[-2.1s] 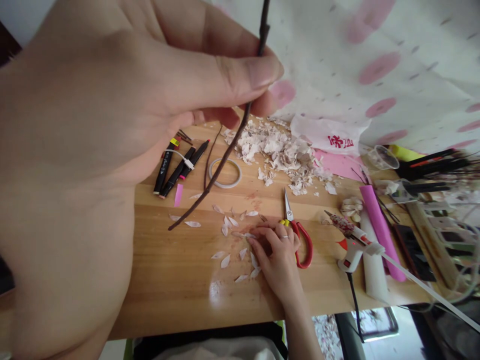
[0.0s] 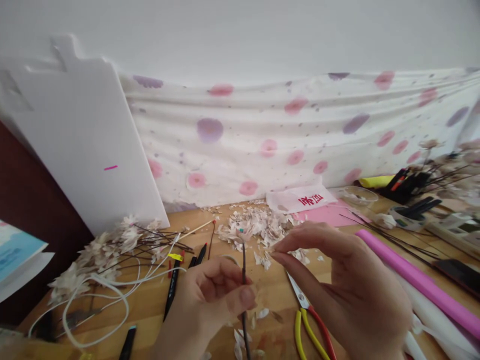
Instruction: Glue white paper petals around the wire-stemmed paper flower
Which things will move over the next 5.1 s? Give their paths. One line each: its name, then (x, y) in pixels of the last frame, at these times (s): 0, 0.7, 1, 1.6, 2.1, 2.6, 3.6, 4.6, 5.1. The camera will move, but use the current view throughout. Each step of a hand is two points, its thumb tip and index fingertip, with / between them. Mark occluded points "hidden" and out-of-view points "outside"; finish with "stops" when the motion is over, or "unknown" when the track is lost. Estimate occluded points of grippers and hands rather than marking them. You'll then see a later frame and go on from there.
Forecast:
wire-stemmed paper flower: (244, 280) (251, 281) stops
left hand: (265, 286)/(249, 284) (269, 296)/(254, 294) (269, 299)/(255, 297) (268, 300)/(255, 298) (270, 308)/(256, 301) (274, 298)/(255, 295) (271, 302)/(257, 297) (261, 296)/(248, 296) (266, 300)/(251, 300)
right hand: (278, 250)/(285, 240) (271, 243)/(277, 238) (273, 242)/(278, 238) (274, 243)/(279, 236) (274, 246)/(281, 236) (281, 245)/(287, 235) (271, 248)/(273, 243) (260, 246)/(283, 274) (258, 247)/(281, 275)

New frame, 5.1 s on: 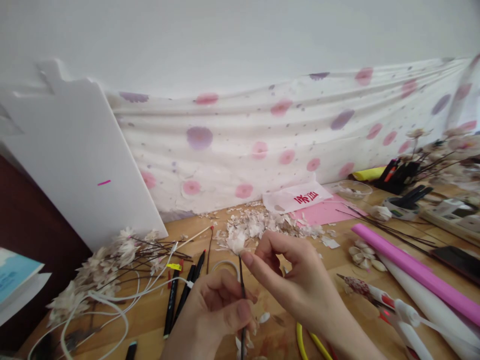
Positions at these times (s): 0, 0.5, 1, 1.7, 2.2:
wire-stemmed paper flower: (242, 285) (243, 284) (241, 283) (221, 272) (225, 276)
left hand: (251, 304)/(240, 305) (254, 301)/(239, 308) (251, 298)/(238, 302) (205, 264)/(213, 278) (206, 263)/(216, 276)
right hand: (243, 252)/(267, 278) (244, 250)/(269, 276) (247, 246)/(270, 271) (252, 248)/(249, 269) (249, 258)/(247, 272)

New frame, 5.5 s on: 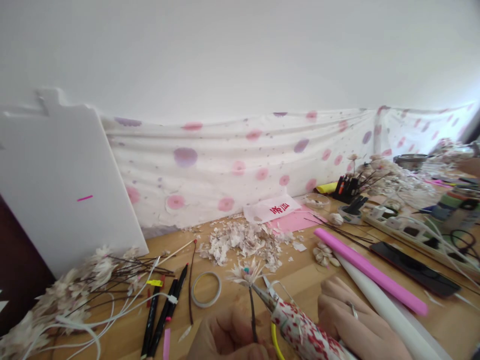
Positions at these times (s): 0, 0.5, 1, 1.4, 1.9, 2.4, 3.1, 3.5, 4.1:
wire-stemmed paper flower: hidden hidden hidden (197, 286) (182, 279) (179, 278) (181, 281) (191, 283) (228, 250)
white hot glue gun with red pattern: hidden hidden hidden (327, 286) (331, 288) (336, 289) stops
white paper petal: hidden hidden hidden (240, 320) (240, 320) (240, 320) (241, 291) (232, 253) (239, 232)

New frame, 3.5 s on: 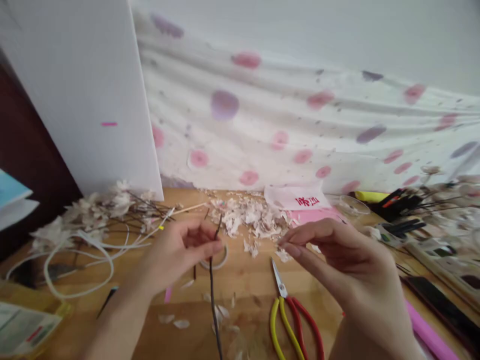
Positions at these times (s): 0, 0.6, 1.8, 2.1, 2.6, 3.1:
wire-stemmed paper flower: (211, 255) (271, 237) (277, 245) (279, 245) (274, 239) (257, 221)
white paper petal: (279, 245) (301, 222) (286, 212) (288, 214) hidden hidden
left hand: (229, 242)/(218, 242) (285, 248)/(265, 246) (296, 256)/(275, 251) (300, 258)/(277, 253) (292, 250)/(273, 249) (252, 220)/(253, 230)
right hand: (284, 243)/(290, 246) (303, 223)/(307, 233) (298, 214)/(296, 217) (298, 214)/(297, 219) (308, 214)/(319, 214) (324, 204)/(289, 222)

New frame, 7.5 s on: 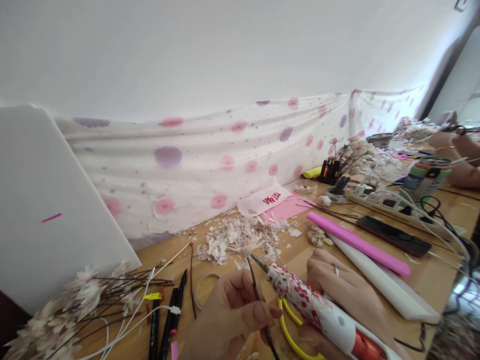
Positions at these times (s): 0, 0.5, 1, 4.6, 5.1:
wire-stemmed paper flower: (255, 290) (255, 290) (250, 289) hidden (177, 267)
white hot glue gun with red pattern: hidden (322, 313) (325, 313) (302, 280) (302, 280)
white paper petal: hidden hidden hidden outside (263, 352)
left hand: (272, 310)/(266, 299) (271, 311)/(262, 302) (261, 306)/(256, 297) unknown

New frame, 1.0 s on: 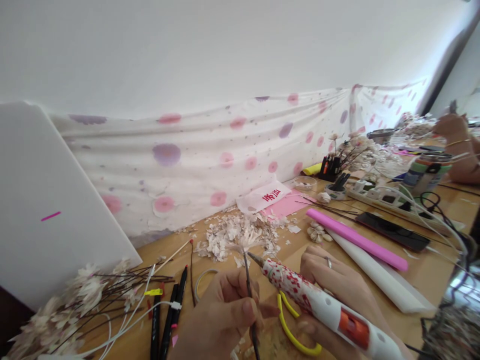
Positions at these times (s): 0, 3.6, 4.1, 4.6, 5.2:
wire-stemmed paper flower: (248, 285) hidden (176, 263) (181, 265) (207, 272)
white hot glue gun with red pattern: (323, 307) (301, 275) (301, 275) hidden hidden
white paper petal: hidden outside (262, 345) (242, 320) (236, 255)
right hand: (293, 315)/(311, 309) outside (270, 341)/(270, 345) (249, 323)/(243, 314) (241, 255)/(242, 258)

